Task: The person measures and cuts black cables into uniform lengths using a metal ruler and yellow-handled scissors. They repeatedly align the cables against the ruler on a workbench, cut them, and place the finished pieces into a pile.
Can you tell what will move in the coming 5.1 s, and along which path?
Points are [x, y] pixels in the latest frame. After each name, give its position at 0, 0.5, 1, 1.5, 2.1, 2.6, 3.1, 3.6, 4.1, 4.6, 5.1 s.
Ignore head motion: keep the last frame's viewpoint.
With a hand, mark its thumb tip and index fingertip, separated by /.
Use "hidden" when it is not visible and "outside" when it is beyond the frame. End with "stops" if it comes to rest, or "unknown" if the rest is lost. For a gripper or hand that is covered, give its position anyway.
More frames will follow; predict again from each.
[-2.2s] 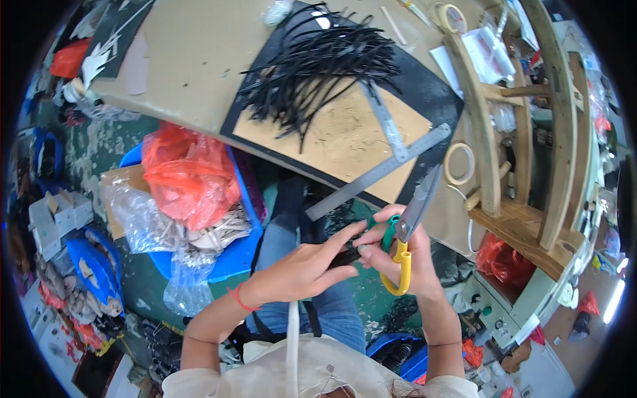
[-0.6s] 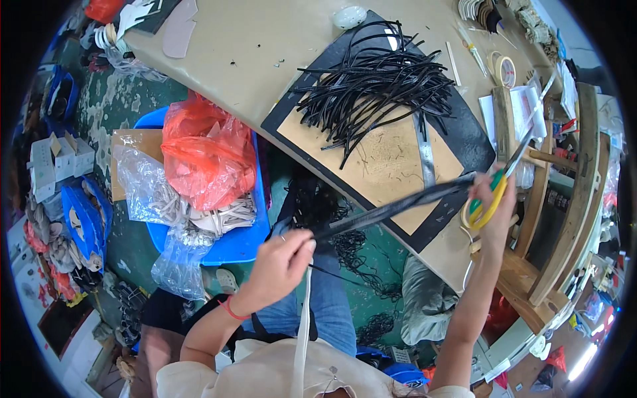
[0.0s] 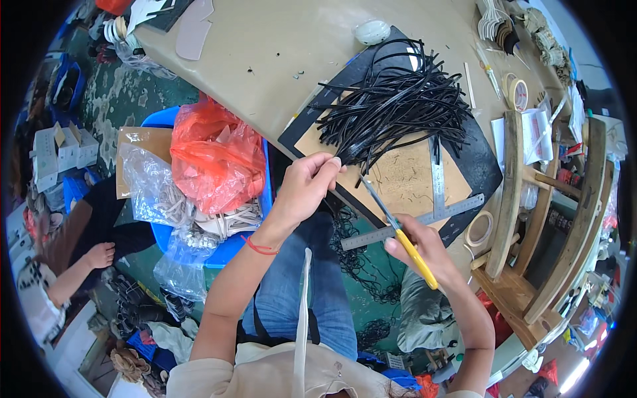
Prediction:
scissors with yellow and green handles: [398, 231] [375, 200] [390, 238] [473, 248] stops
bunch of long black cables: [348, 156] [351, 161] [296, 214] [334, 266] [369, 309] [395, 308] [381, 311] [382, 316] [367, 307] [346, 316] [323, 330]
left hand: [337, 160]/[344, 170] [341, 162]/[343, 176] [291, 206]/[296, 216] [337, 270]/[337, 274] [387, 325]/[385, 326] [404, 307]/[405, 307] [410, 343]/[401, 336] [394, 338]/[389, 335] [376, 351]/[377, 351] [364, 364]/[368, 364] [361, 366]/[349, 363]
right hand: [384, 245]/[392, 221] [357, 210]/[370, 206] [378, 265]/[380, 219] [465, 250]/[479, 244] [359, 295]/[357, 285] [391, 319]/[399, 310] [373, 299]/[378, 293] [357, 320]/[376, 306] [359, 308]/[363, 292] [345, 276]/[344, 281] [389, 352]/[391, 354]

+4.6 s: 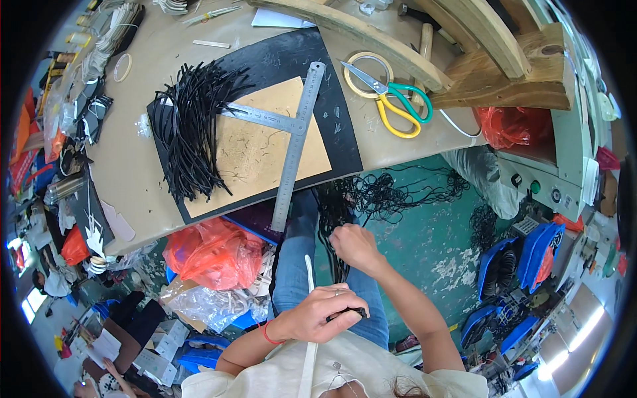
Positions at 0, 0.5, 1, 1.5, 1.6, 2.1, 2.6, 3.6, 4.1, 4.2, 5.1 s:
bunch of long black cables: [340, 274] [355, 295] [400, 287] [349, 276] [351, 280] [387, 265] [337, 292] [388, 293] [376, 318] [384, 310] [332, 322]
left hand: [357, 315]/[365, 312] [235, 333]/[238, 333] [388, 320]/[391, 310] [301, 328]/[306, 324] [300, 348]/[304, 341] [373, 293]/[377, 285] outside [419, 363]/[421, 359] outside outside outside
right hand: [335, 238]/[342, 239] [486, 239]/[490, 239] [380, 276]/[387, 265] [375, 262]/[375, 249] [389, 245]/[389, 234] [409, 275]/[414, 265] [365, 234]/[359, 224] [370, 257]/[362, 244] [388, 253]/[386, 233] [379, 242]/[383, 214] [422, 214]/[425, 191]

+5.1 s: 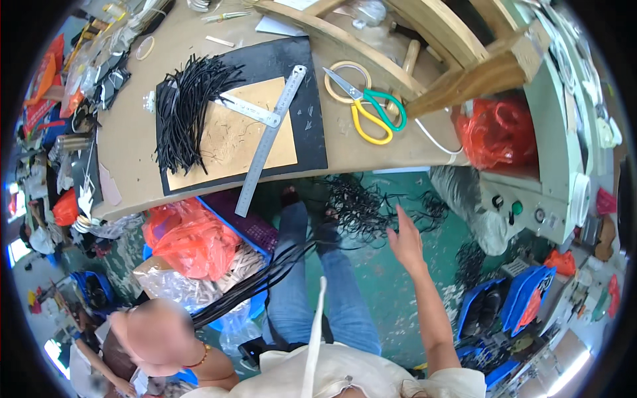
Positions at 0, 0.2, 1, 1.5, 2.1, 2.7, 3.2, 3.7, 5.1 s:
scissors with yellow and green handles: [362, 100] [362, 100] [265, 192] [242, 205] [301, 59] [280, 74] [269, 114] [305, 65] [304, 65]
bunch of long black cables: [249, 287] [251, 271] [239, 232] [245, 236] [264, 168] [256, 188] [267, 183] [275, 164] [273, 163]
left hand: [134, 347]/[137, 345] [208, 317]/[222, 317] [240, 224]/[234, 197] [251, 235]/[228, 199] [247, 242]/[247, 229] [251, 255]/[247, 239] [264, 226]/[262, 212] [252, 237]/[255, 236] [252, 225]/[250, 222]
right hand: [394, 229]/[400, 207] [383, 147]/[384, 121] [266, 216]/[268, 180] [251, 225]/[245, 192] [303, 86]/[304, 62] [287, 112]/[286, 85] [280, 143]/[274, 110] [308, 85]/[308, 66] [310, 83]/[308, 64]

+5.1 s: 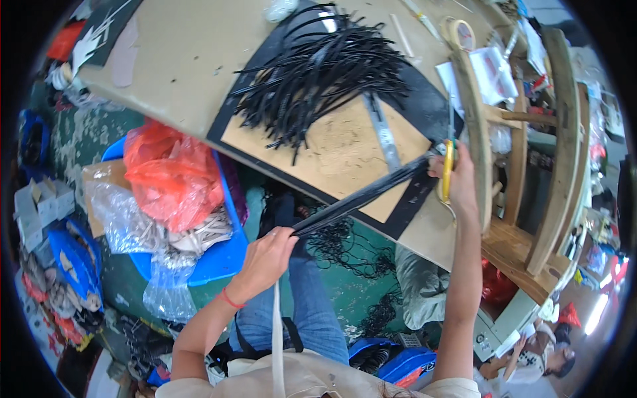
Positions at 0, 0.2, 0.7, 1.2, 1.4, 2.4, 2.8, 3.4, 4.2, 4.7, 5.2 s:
scissors with yellow and green handles: [449, 147] [449, 148] [451, 151] [454, 149] [454, 149] [451, 149] [470, 115] [435, 177] [347, 240] [340, 235] [336, 225]
bunch of long black cables: [358, 200] [362, 199] [362, 200] [360, 201] [360, 202] [363, 200] [355, 159] [302, 167] [298, 182] [303, 190] [289, 201]
left hand: [294, 241]/[291, 234] [295, 240]/[292, 234] [292, 245]/[289, 237] [294, 242]/[291, 234] [296, 243]/[291, 234] [296, 243]/[292, 236] [276, 212]/[275, 210] [286, 184]/[289, 194] [291, 191]/[297, 199] [299, 199]/[303, 209] [287, 192]/[293, 202]

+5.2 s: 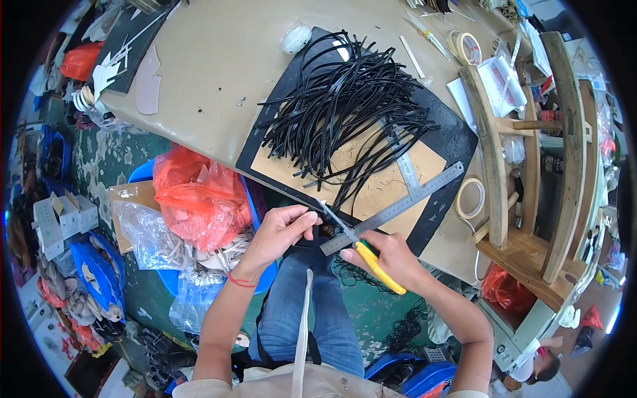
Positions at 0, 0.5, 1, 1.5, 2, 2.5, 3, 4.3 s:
scissors with yellow and green handles: [359, 245] [308, 293] [410, 297] [401, 302] [397, 304] [407, 309] [409, 301] [404, 297]
bunch of long black cables: [315, 224] [288, 296] [273, 338] [335, 322] [355, 313] [364, 310] [365, 312] [363, 302]
left hand: [313, 216]/[319, 224] [283, 309]/[298, 306] [92, 355]/[101, 361] [315, 326]/[325, 322] [360, 318]/[365, 314] [364, 314]/[371, 304] [367, 313]/[365, 273] [365, 307]/[371, 294]
right hand: [345, 260]/[359, 247] [306, 301]/[310, 273] [408, 303]/[417, 290] [399, 312]/[412, 299] [382, 308]/[400, 292] [378, 319]/[396, 291] [381, 311]/[395, 281] [377, 303]/[388, 275]

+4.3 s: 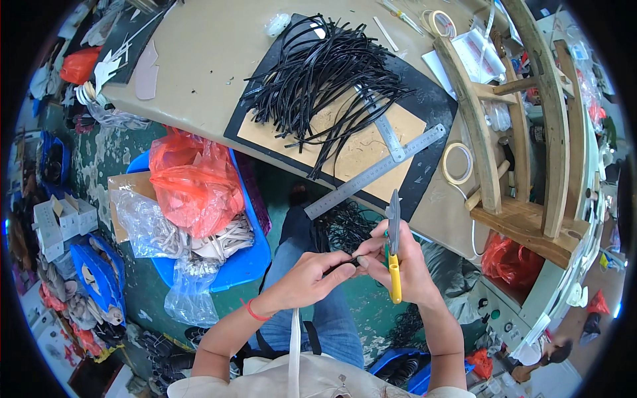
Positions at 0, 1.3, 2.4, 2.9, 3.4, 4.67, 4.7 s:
scissors with yellow and green handles: [392, 254] [381, 247] [389, 251] [388, 251] stops
left hand: [352, 269]/[358, 256] [345, 262]/[343, 267] [354, 265]/[356, 267] [356, 267]/[356, 270] stops

